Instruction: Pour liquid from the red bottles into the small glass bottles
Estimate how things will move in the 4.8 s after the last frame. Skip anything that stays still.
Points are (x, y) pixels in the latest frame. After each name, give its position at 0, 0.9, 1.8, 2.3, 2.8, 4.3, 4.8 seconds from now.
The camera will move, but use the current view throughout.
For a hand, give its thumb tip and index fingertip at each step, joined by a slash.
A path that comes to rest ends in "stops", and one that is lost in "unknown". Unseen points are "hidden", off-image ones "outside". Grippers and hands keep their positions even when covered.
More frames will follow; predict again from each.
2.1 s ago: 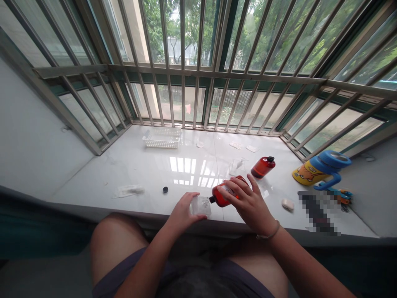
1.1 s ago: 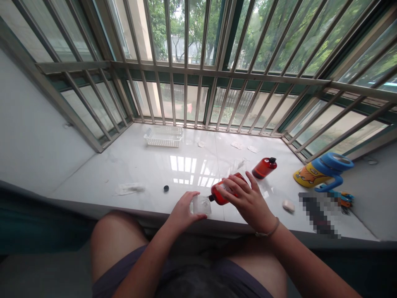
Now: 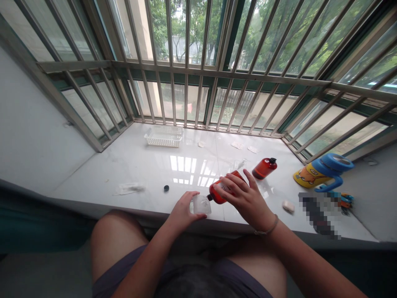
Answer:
small square glass bottle: (202, 205) (201, 205) (196, 195) (195, 196) (195, 196) hidden hidden
small black bottle cap: (166, 188) (166, 188) (166, 188) (168, 187) (171, 186) (234, 184) (234, 184)
left hand: (204, 216)/(200, 195) (203, 216)/(199, 196) (198, 205)/(194, 184) (166, 189)/(169, 184) (171, 189)/(172, 185) (227, 189)/(236, 184) (229, 189)/(233, 178)

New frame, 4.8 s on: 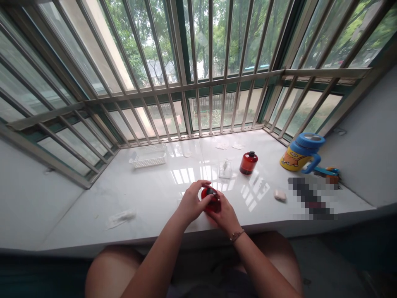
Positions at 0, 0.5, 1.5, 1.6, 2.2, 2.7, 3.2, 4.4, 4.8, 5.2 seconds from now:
white pump top: (127, 215) (127, 215) (127, 215) (127, 215) (127, 215) (127, 215) (127, 215) (172, 198) (182, 202) (184, 205)
left hand: (210, 197)/(211, 184) (211, 196)/(213, 183) (209, 200)/(210, 183) (212, 201)/(210, 183) (215, 200)/(206, 182) (212, 199)/(206, 184) (208, 197)/(208, 183) (173, 200)/(167, 192) (184, 206)/(179, 198) (190, 209)/(185, 199)

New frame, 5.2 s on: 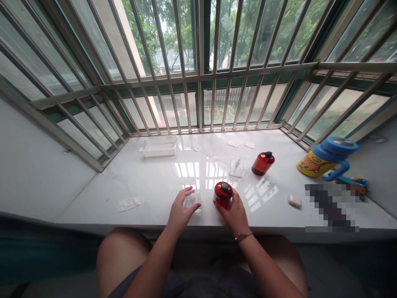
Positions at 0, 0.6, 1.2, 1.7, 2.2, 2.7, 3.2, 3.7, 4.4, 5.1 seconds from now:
red plastic bottle: (223, 195) (223, 195) (222, 196) (243, 187) (259, 183) stops
small square glass bottle: (194, 204) (194, 204) (194, 204) (196, 200) (198, 198) (198, 199) (200, 198) (198, 198) (200, 197) (199, 200)
small black bottle cap: (225, 187) (224, 188) (224, 188) (247, 178) (265, 173) stops
white pump top: (192, 198) (192, 198) (192, 198) (195, 195) (197, 194) (198, 195) (199, 194) (197, 195) (199, 193) (199, 197)
left hand: (198, 203)/(194, 193) (193, 202)/(193, 192) (194, 200)/(195, 192) (206, 199)/(194, 193) (210, 196)/(202, 194) (210, 198)/(197, 181) (210, 199)/(198, 182) (209, 200)/(198, 183) (209, 202)/(200, 183) (208, 210)/(201, 183)
right hand: (216, 201)/(228, 187) (215, 201)/(228, 187) (215, 202)/(228, 187) (234, 191)/(249, 183) (254, 211)/(244, 215) (209, 196)/(206, 188) (211, 200)/(210, 192) (210, 201)/(211, 193) (203, 201)/(206, 191) (199, 200)/(206, 193)

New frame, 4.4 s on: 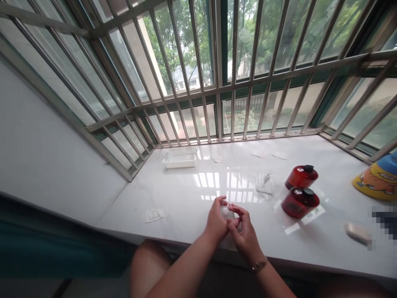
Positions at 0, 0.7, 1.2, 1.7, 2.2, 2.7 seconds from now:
left hand: (237, 222)/(225, 199) (236, 232)/(226, 199) (230, 223)/(221, 200) (233, 234)/(219, 200) (230, 233)/(221, 203) (229, 234)/(220, 202)
right hand: (230, 221)/(232, 209) (225, 218)/(232, 211) (224, 219)/(233, 219) (222, 219)/(231, 219) stops

